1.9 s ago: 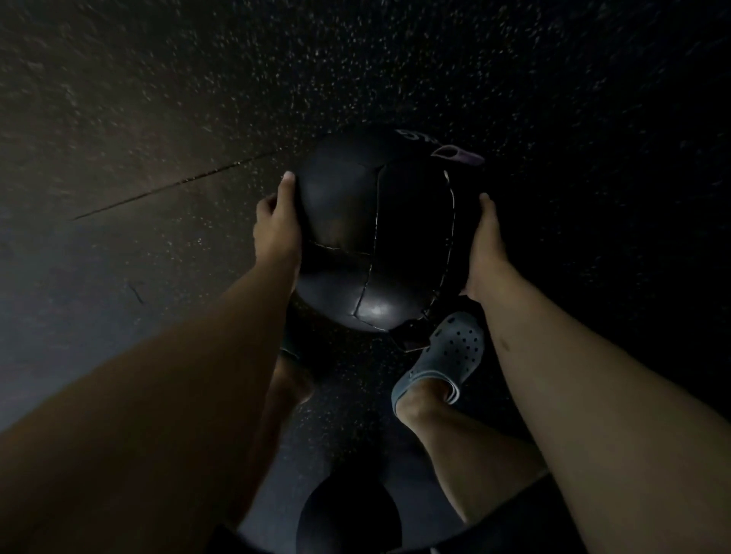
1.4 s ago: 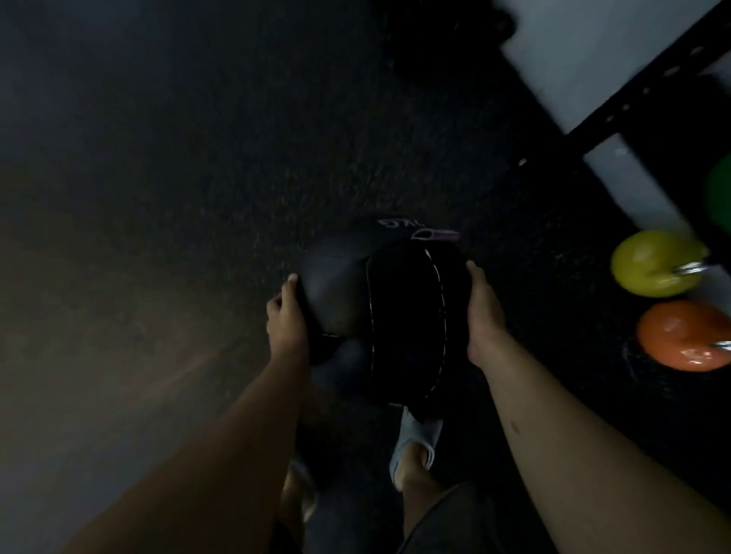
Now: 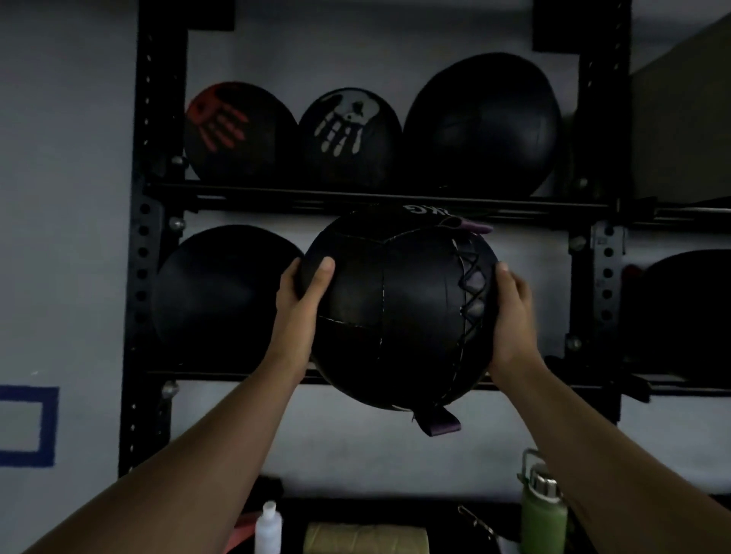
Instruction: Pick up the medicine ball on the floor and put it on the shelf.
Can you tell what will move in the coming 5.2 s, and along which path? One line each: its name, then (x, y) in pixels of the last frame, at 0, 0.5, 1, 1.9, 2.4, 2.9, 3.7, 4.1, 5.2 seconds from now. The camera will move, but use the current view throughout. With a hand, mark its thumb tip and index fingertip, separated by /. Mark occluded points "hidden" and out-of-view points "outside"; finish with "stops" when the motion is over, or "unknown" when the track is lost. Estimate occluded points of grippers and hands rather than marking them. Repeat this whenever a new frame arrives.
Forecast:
black laced 2 kg medicine ball with purple tabs: (399, 308) (382, 300) (390, 312) (399, 312) stops
large black stitched medicine ball: (483, 128) (483, 128) (483, 128) (483, 128) (483, 128) (489, 133) (514, 113) (577, 119) (558, 286)
left hand: (337, 261)/(308, 251) (352, 263)/(330, 255) (367, 282)/(347, 265) (480, 170)/(466, 155) (476, 90)/(442, 87) (476, 81)/(441, 86) (460, 71)/(463, 79) (511, 70)/(499, 78) (508, 247)/(481, 253)
right hand: (498, 264)/(490, 267) (445, 275)/(443, 272) (421, 285)/(430, 271) (560, 160)/(557, 157) (573, 110)/(579, 105) (566, 107)/(545, 114) (626, 78)/(604, 82) (713, 109)/(667, 109) (673, 259)/(636, 259)

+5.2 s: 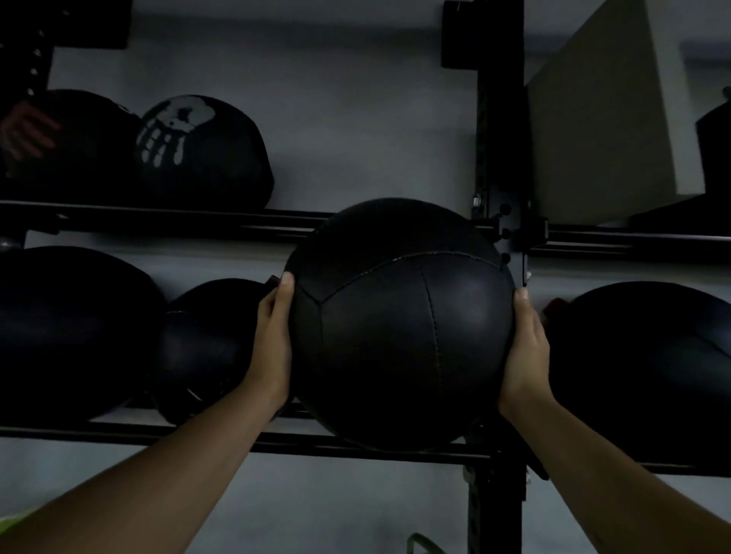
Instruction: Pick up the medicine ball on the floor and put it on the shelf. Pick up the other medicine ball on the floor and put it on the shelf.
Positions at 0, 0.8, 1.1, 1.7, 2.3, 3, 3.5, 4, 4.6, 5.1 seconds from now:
large black stitched medicine ball: (401, 323) (396, 349) (399, 353) hidden hidden hidden hidden hidden hidden (349, 292)
left hand: (293, 273)/(307, 280) (351, 294)/(337, 285) (345, 302)/(327, 293) outside unknown
right hand: (517, 292)/(495, 290) (459, 306)/(463, 291) (460, 321)/(470, 301) outside unknown

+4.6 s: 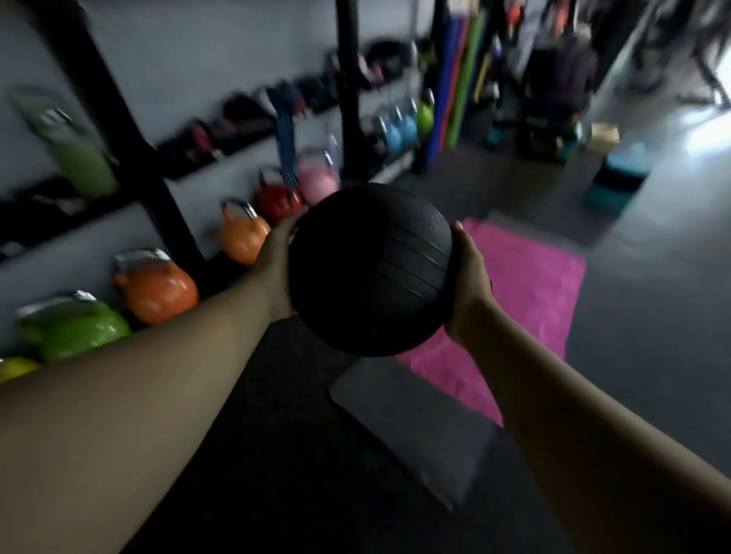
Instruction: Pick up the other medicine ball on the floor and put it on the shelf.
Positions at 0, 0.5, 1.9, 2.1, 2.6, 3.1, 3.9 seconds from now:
small black ribbed medicine ball: (372, 270) outside hidden hidden hidden hidden hidden

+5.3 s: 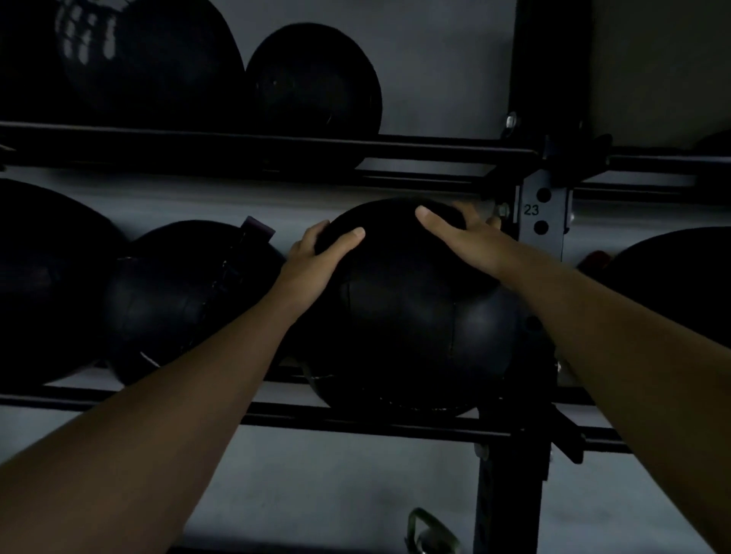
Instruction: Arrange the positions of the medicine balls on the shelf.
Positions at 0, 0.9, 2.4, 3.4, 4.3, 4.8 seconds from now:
large black stitched medicine ball: (405, 308) (429, 306) stops
left hand: (362, 228)/(334, 218) (209, 214)/(211, 215) (140, 223)/(158, 226) (182, 216)/(179, 231) (185, 211)/(195, 222) (164, 219)/(182, 220)
right hand: (420, 211)/(450, 203) (272, 219)/(290, 206) (159, 246)/(209, 225) (191, 220)/(207, 214) (185, 213)/(216, 211) (184, 222)/(214, 217)

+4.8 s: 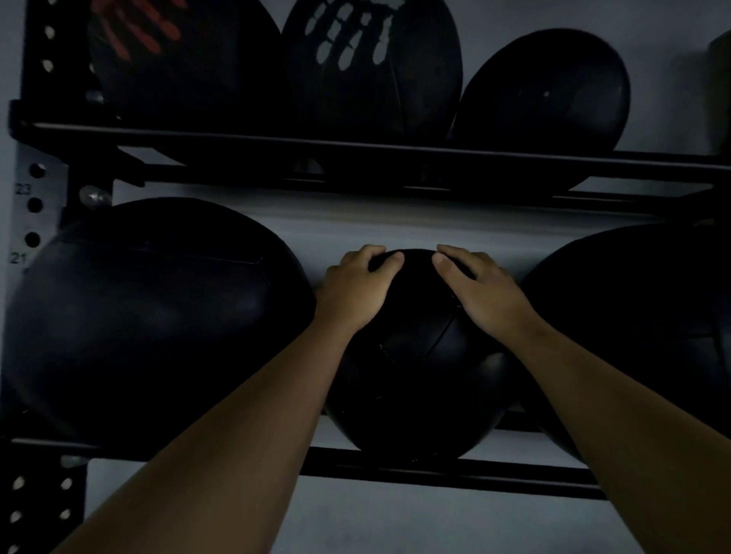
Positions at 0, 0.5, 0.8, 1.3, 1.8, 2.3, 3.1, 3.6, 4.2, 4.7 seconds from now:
black laced 2 kg medicine ball with purple tabs: (417, 354) (418, 320) stops
large black medicine ball: (158, 320) (158, 320) (185, 326) (229, 329) (243, 316) stops
left hand: (400, 247)/(388, 246) (256, 215)/(258, 211) (83, 205)/(103, 205) (48, 209)/(91, 210) (167, 139)/(168, 120) (502, 34)/(488, 27) (565, 42)/(539, 27) (568, 45)/(537, 24) outside (345, 26)/outside
right hand: (436, 252)/(435, 244) (290, 236)/(298, 234) (186, 218)/(245, 213) (202, 219)/(254, 214) (317, 144)/(325, 177) (679, 34)/(660, 70) (606, 30)/(610, 59) (608, 25)/(608, 51) outside/(525, 0) (391, 19)/outside

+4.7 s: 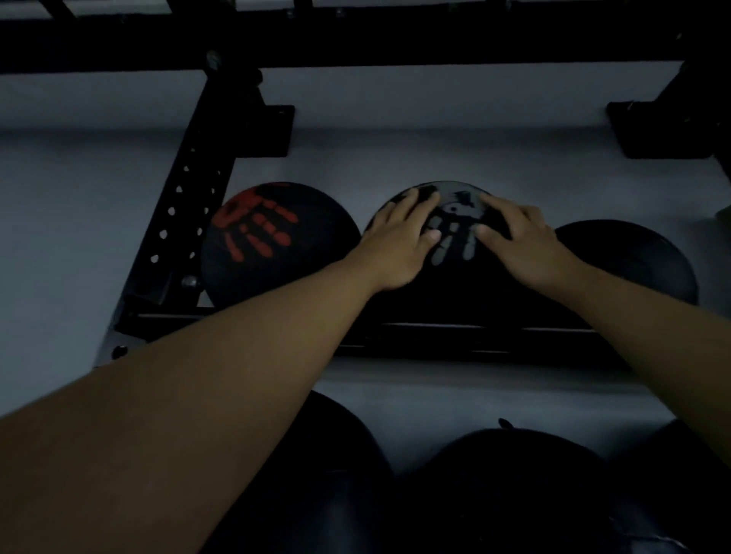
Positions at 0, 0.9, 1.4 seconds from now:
medicine ball with red handprint: (281, 246) (282, 243) (258, 242)
left hand: (433, 230)/(431, 195) (263, 221)/(249, 192) (253, 299)/(261, 260)
right hand: (474, 225)/(479, 199) (283, 239)/(302, 195) (301, 262)/(311, 249)

